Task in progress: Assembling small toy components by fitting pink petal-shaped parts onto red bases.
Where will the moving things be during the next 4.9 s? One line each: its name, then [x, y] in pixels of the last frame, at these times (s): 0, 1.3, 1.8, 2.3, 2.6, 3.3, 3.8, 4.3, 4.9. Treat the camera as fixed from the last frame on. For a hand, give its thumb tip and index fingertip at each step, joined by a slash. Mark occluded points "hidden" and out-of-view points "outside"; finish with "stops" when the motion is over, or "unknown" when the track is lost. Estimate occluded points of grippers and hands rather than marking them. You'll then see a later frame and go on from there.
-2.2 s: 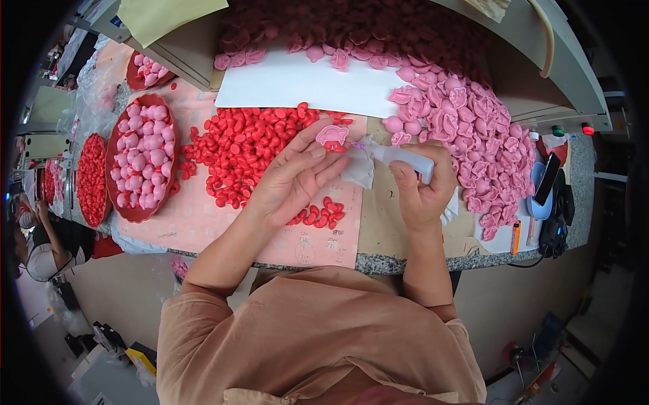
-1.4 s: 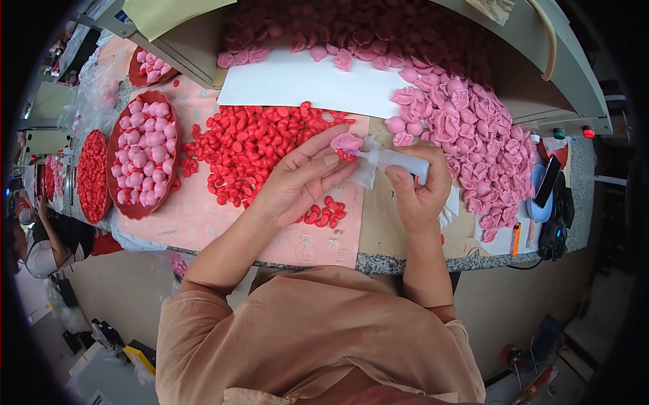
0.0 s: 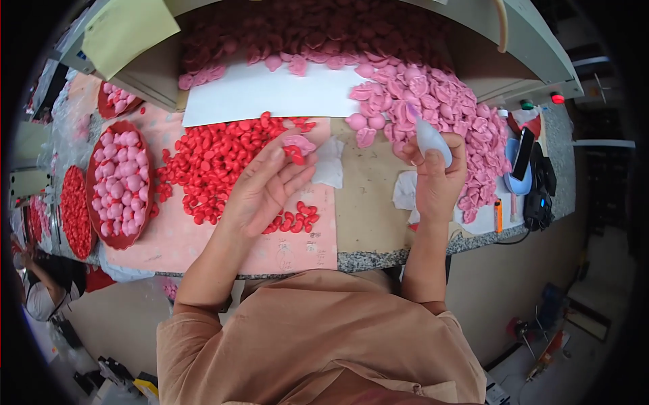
small glue bottle with purple nozzle: [431, 141] [396, 193] [386, 197] [371, 204] [370, 203] [369, 192] [339, 179] [325, 166] [326, 163]
pink toy shell with red feet: [297, 146] [310, 161] [320, 167] [325, 177] [327, 181] [324, 178] [296, 167] [283, 161] [283, 154]
rounded pink toy half-shell: hidden [373, 182] [376, 180] [335, 183] [336, 181] [333, 178] [301, 164] [288, 157] [287, 151]
left hand: [278, 150]/[296, 129] [284, 155]/[305, 156] [297, 163]/[312, 162] [307, 169]/[329, 165] [311, 173]/[332, 166] [322, 189]/[329, 163] [290, 179]/[291, 152] [275, 173]/[271, 150] [269, 168]/[276, 139]
right hand: [433, 147]/[431, 141] [381, 187]/[387, 175] [381, 197]/[382, 169] [341, 199]/[341, 172] [341, 196]/[340, 169] [332, 198]/[337, 164] [301, 181]/[303, 150] [301, 168]/[294, 146] [299, 164]/[291, 136]

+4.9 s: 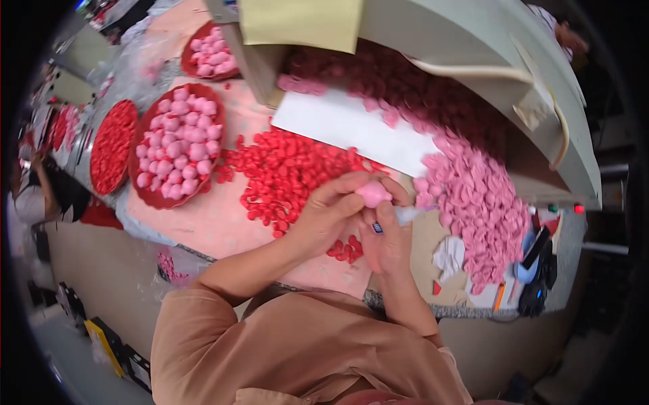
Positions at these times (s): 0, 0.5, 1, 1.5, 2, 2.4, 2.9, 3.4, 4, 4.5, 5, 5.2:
small glue bottle with purple nozzle: [402, 216] [404, 226] [408, 223] [409, 218] [412, 218] [415, 217] [405, 219] [406, 217] [410, 211] [404, 204] stops
pink toy shell with red feet: [369, 194] [370, 208] [382, 205] [383, 199] [385, 198] [386, 200] [381, 199] [381, 198] [384, 193] [374, 183] stops
rounded pink toy half-shell: [374, 193] [374, 208] [386, 203] [386, 198] [388, 197] [389, 197] [385, 198] [384, 196] [387, 191] [377, 182] stops
left hand: [354, 202]/[366, 179] [345, 215]/[360, 191] [367, 206]/[378, 191] [366, 201]/[379, 185] [364, 198]/[379, 183] [365, 198]/[381, 186] [366, 201]/[377, 193] [364, 199]/[378, 188] [368, 193]/[383, 186] [367, 181]/[377, 171] [364, 189]/[361, 157] [364, 194]/[367, 173]
right hand: [381, 208]/[381, 183] [383, 227]/[388, 203] [395, 213]/[393, 191] [403, 204]/[390, 182] [405, 205]/[389, 186] [404, 205]/[393, 184] [397, 206]/[391, 182] [399, 205]/[386, 183] [405, 202]/[390, 185] [382, 189]/[381, 172] [378, 191]/[378, 169] [379, 193]/[377, 169]

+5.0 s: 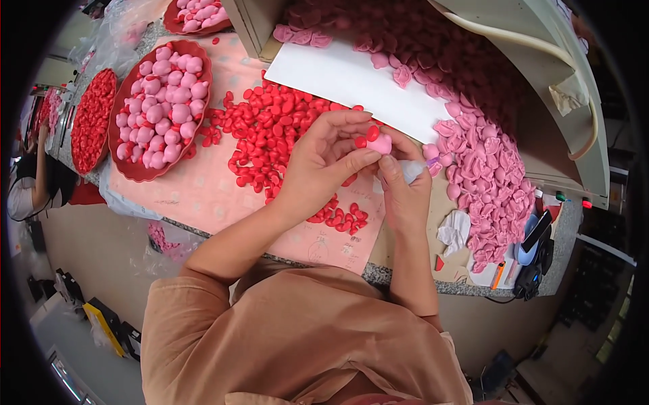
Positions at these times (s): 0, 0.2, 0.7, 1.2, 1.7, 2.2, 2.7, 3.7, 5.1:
small glue bottle with purple nozzle: [410, 171] [409, 172] [404, 177] [396, 171] [410, 165] [411, 170] [409, 169] [415, 168] [426, 175]
pink toy shell with red feet: [375, 141] [378, 139] [382, 151] [384, 139] [379, 141] [375, 142] [374, 142] [372, 153] [389, 158]
left hand: [369, 150]/[367, 114] [369, 157]/[373, 132] [374, 168]/[374, 141] [371, 161]/[376, 130] [364, 147]/[375, 127] [360, 144]/[368, 125] [360, 146]/[366, 128] [361, 152]/[367, 139] [372, 159]/[375, 150]
right hand: [385, 154]/[385, 128] [386, 157]/[383, 128] [394, 163]/[385, 137] [403, 146]/[380, 132] [399, 143]/[388, 131] [384, 155]/[383, 131] [381, 156]/[381, 135] [384, 163]/[381, 141] [393, 166]/[390, 149]

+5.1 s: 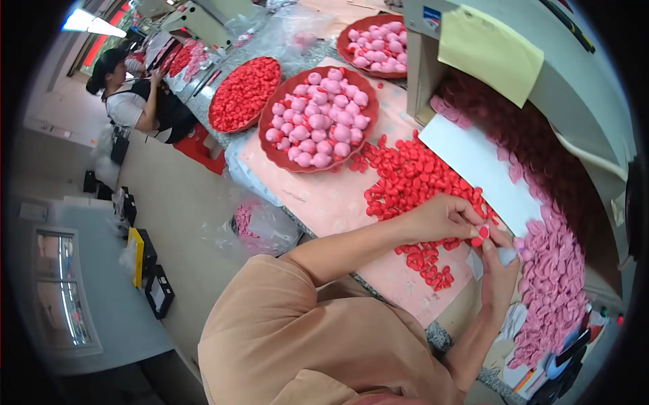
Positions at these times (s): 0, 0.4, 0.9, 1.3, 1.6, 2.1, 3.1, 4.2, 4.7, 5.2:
small glue bottle with purple nozzle: [504, 256] [501, 252] [495, 248] [497, 251] [497, 247] [497, 248] [493, 246] [491, 247] [493, 246] [497, 251]
pink toy shell with red feet: [481, 234] [476, 231] [469, 226] [470, 229] [470, 225] [473, 223] [471, 218] [469, 220] [471, 224] [476, 224]
rounded pink toy half-shell: [484, 231] [479, 227] [474, 224] [475, 227] [472, 227] [474, 228] [471, 224] [469, 225] [471, 227] [476, 229]
left hand: [468, 231]/[472, 225] [471, 232]/[475, 226] [463, 225]/[467, 217] [463, 228]/[469, 221] [466, 225]/[471, 217] [466, 226]/[472, 214] [464, 224]/[469, 212] [462, 223]/[467, 211] [461, 222]/[466, 212] [468, 228]/[475, 219]
right hand: [481, 241]/[483, 227] [483, 237]/[482, 223] [475, 235]/[477, 217] [475, 238]/[478, 221] [477, 234]/[478, 216] [481, 234]/[480, 217] [477, 231]/[476, 216] [476, 231]/[476, 216] [478, 229]/[478, 217] [483, 233]/[481, 219]

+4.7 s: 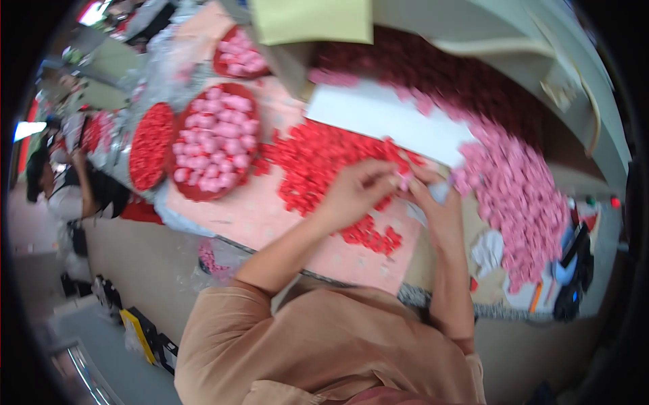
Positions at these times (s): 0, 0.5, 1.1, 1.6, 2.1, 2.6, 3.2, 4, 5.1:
small glue bottle with purple nozzle: [438, 191] [443, 195] [437, 192] [439, 190] [433, 195] [434, 196] [429, 196] [435, 195] [428, 202]
pink toy shell with red feet: [404, 178] [409, 177] [402, 174] [403, 173] [398, 171] [397, 171] [396, 173] [400, 184] [395, 196]
rounded pink toy half-shell: [406, 181] [412, 181] [405, 178] [406, 177] [403, 173] [403, 172] [401, 172] [403, 179] [398, 192]
left hand: [392, 181]/[395, 169] [401, 183]/[407, 172] [394, 181]/[399, 170] [394, 181]/[401, 166] [398, 185]/[400, 161] [398, 186]/[404, 156] [396, 186]/[402, 159] [388, 181]/[397, 169] [386, 197]/[392, 185]
right hand: [413, 181]/[410, 168] [420, 182]/[414, 170] [412, 180]/[408, 166] [414, 180]/[409, 168] [410, 185]/[412, 163] [407, 188]/[413, 163] [402, 190]/[409, 163] [412, 189]/[406, 171] [403, 202]/[400, 187]

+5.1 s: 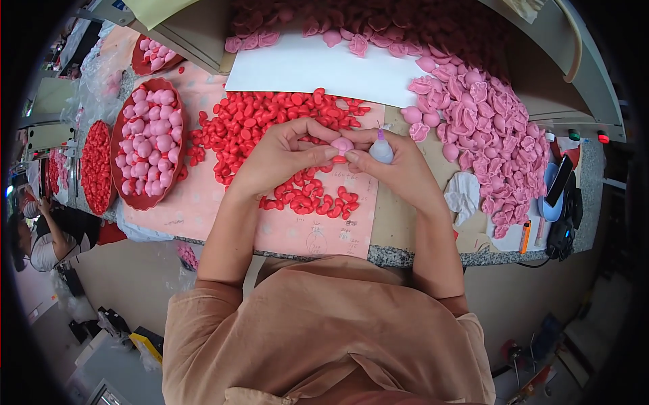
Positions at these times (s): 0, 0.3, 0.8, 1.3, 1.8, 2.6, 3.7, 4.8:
small glue bottle with purple nozzle: [381, 151] [381, 149] [382, 148] [382, 149] [382, 148] [382, 147] [399, 143] [399, 163]
pink toy shell with red feet: [341, 150] [340, 149] [341, 148] [341, 148] [342, 148] [341, 148] [302, 121] [329, 114]
rounded pink toy half-shell: [343, 145] [342, 144] [343, 143] [343, 143] [343, 143] [343, 143] [306, 117] [333, 110]
left hand: [330, 153]/[334, 138] [330, 151]/[336, 136] [328, 151]/[336, 137] [329, 150]/[336, 138] [331, 150]/[336, 138] [331, 149]/[336, 137] [306, 137]/[304, 108] [305, 108]/[335, 96]
right hand: [351, 156]/[346, 139] [351, 155]/[345, 137] [352, 151]/[346, 136] [352, 152]/[345, 136] [353, 150]/[345, 134] [354, 151]/[346, 134] [377, 128]/[365, 110] [392, 155]/[394, 141]

